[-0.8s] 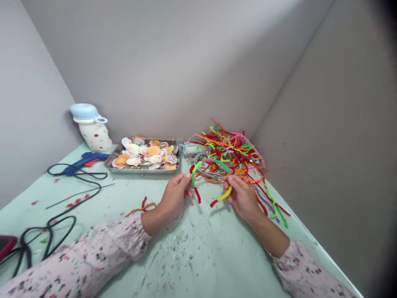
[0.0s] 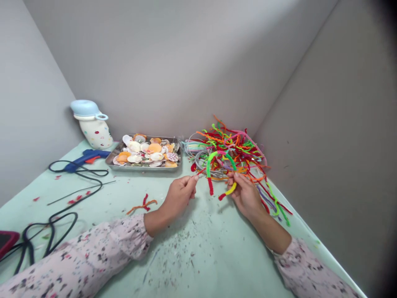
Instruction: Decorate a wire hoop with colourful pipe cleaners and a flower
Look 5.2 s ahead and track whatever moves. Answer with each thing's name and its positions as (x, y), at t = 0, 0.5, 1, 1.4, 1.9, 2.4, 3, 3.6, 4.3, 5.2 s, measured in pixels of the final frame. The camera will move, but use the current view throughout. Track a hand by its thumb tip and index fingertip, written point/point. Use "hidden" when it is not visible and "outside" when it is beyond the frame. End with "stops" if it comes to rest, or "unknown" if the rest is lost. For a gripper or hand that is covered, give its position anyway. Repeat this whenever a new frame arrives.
multicoloured pipe-cleaner-wrapped hoop: (223, 153) (215, 161) (208, 166) (203, 172) (201, 177) (203, 185) (201, 185) (214, 179) (215, 192) (209, 190)
left hand: (197, 178)/(193, 193) (192, 170)/(198, 174) (194, 175)/(193, 182) (194, 175)/(193, 182) (196, 176)/(195, 183) (203, 185)/(202, 189) (201, 183)/(199, 190) (208, 182)/(209, 185) (208, 192)/(213, 187) (205, 183)/(207, 191)
right hand: (234, 174)/(230, 175) (228, 178)/(223, 181) (225, 181)/(219, 184) (223, 182)/(216, 187) (220, 186)/(214, 191) (215, 191)/(213, 193) (217, 187)/(216, 196) (231, 180)/(226, 177) (220, 195)/(215, 191) (216, 193)/(211, 193)

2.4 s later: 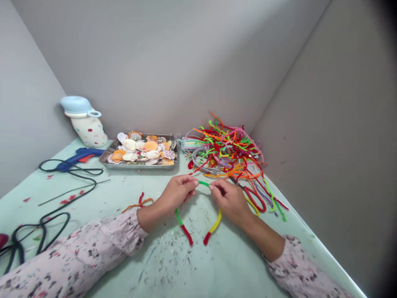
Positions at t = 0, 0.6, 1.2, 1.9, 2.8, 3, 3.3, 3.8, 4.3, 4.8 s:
multicoloured pipe-cleaner-wrapped hoop: (200, 182) (198, 182) (211, 176) (212, 187) (206, 186) (207, 187) (203, 184) (200, 181) (198, 178) (200, 182)
scissors with red and yellow handles: (249, 195) (249, 195) (249, 195) (249, 195) (249, 195) (249, 195) (249, 195) (242, 193) (247, 195) (219, 195)
left hand: (200, 182)/(200, 185) (197, 179)/(196, 187) (205, 178)/(206, 181) (205, 188)/(209, 183) (202, 179)/(204, 187) (200, 178)/(203, 185) (196, 175)/(200, 181) (193, 171)/(196, 177) (190, 168)/(195, 175) (189, 168)/(197, 177)
right hand: (212, 187)/(210, 190) (213, 183)/(213, 192) (228, 176)/(223, 173) (217, 191)/(211, 187) (213, 189)/(208, 190) (217, 184)/(213, 185) (238, 187)/(236, 183) (253, 204)/(247, 193) (242, 210)/(235, 188) (214, 202)/(214, 184)

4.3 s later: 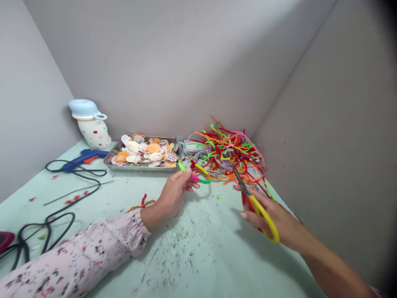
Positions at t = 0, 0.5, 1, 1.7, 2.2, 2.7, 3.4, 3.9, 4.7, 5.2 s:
multicoloured pipe-cleaner-wrapped hoop: (200, 180) (201, 184) (201, 184) (200, 184) (202, 186) (200, 184) (203, 188) (204, 190) (208, 192) (207, 190)
scissors with red and yellow handles: (249, 198) (220, 197) (216, 195) (215, 194) (221, 190) (243, 203) (258, 203) stops
left hand: (192, 170)/(197, 177) (191, 170)/(199, 179) (192, 171)/(199, 181) (193, 172)/(199, 181) (192, 171)/(198, 180) (189, 169)/(197, 178) (198, 176)/(205, 188) (198, 177)/(205, 188) (208, 190)/(206, 195) (205, 187)/(206, 191)
right hand: (244, 213)/(236, 190) (216, 205)/(216, 187) (211, 202)/(213, 185) (210, 201)/(212, 186) (218, 195)/(218, 181) (250, 208)/(239, 199) (209, 191)/(207, 192) (212, 192)/(209, 190) stops

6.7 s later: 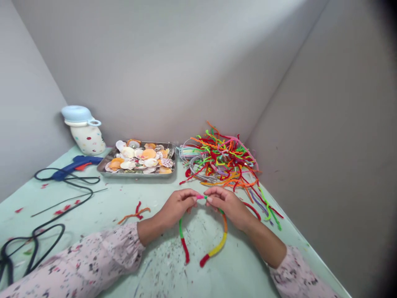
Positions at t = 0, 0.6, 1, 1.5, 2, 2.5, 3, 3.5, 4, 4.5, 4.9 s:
multicoloured pipe-cleaner-wrapped hoop: (203, 197) (202, 203) (200, 196) (205, 185) (211, 182) (201, 193) (202, 190) (201, 196) (201, 197) (204, 201) (204, 201)
orange pipe cleaner: hidden hidden hidden hidden hidden hidden (233, 178) (233, 180) (240, 174) (226, 174) (214, 186)
left hand: (198, 200)/(203, 200) (202, 204)/(201, 206) (198, 194)/(198, 200) (192, 183)/(195, 189) (194, 187)/(193, 195) (196, 190)/(195, 196) (195, 190)/(195, 192) (194, 196)/(195, 198) (194, 197)/(195, 197) (187, 184)/(191, 184) (198, 191)/(199, 194)
right hand: (208, 199)/(205, 196) (205, 203)/(205, 206) (207, 200)/(208, 208) (213, 190)/(213, 199) (220, 186)/(220, 194) (211, 196)/(209, 204) (211, 196)/(208, 202) (241, 181)/(239, 180) (252, 176)/(251, 176) (235, 184)/(234, 188) (224, 195)/(221, 195)

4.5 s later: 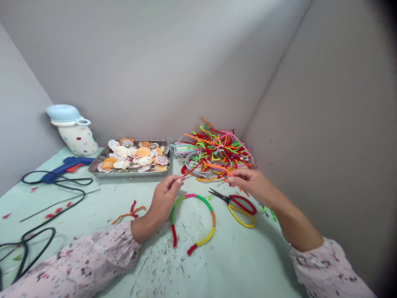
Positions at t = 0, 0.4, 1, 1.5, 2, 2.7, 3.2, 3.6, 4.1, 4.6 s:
orange pipe cleaner: (220, 169) (209, 181) (213, 181) (215, 185) (214, 173) (201, 200) (202, 203) (202, 201) (208, 217) (204, 218)
left hand: (181, 180)/(186, 180) (192, 187)/(194, 190) (189, 189)/(192, 193) (187, 190)/(192, 182) (194, 196)/(198, 189) (194, 196)/(198, 191) (198, 201)/(199, 202) (196, 199)/(195, 204) (198, 200)/(197, 202) (204, 206)/(200, 203)
right hand: (230, 179)/(228, 182) (219, 190)/(216, 190) (233, 182)/(235, 192) (242, 180)/(243, 191) (215, 199)/(214, 181) (205, 201)/(205, 204) (206, 205)/(205, 207) (206, 203)/(203, 202) (205, 200)/(203, 206) (205, 200)/(200, 201)

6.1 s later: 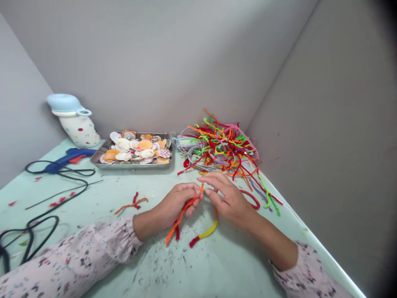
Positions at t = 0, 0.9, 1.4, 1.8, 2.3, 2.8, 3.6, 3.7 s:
orange pipe cleaner: (183, 212) (179, 218) (179, 218) (178, 218) (179, 218) (180, 214) (172, 229) (200, 197)
right hand: (209, 190)/(199, 182) (207, 195)/(206, 198) stops

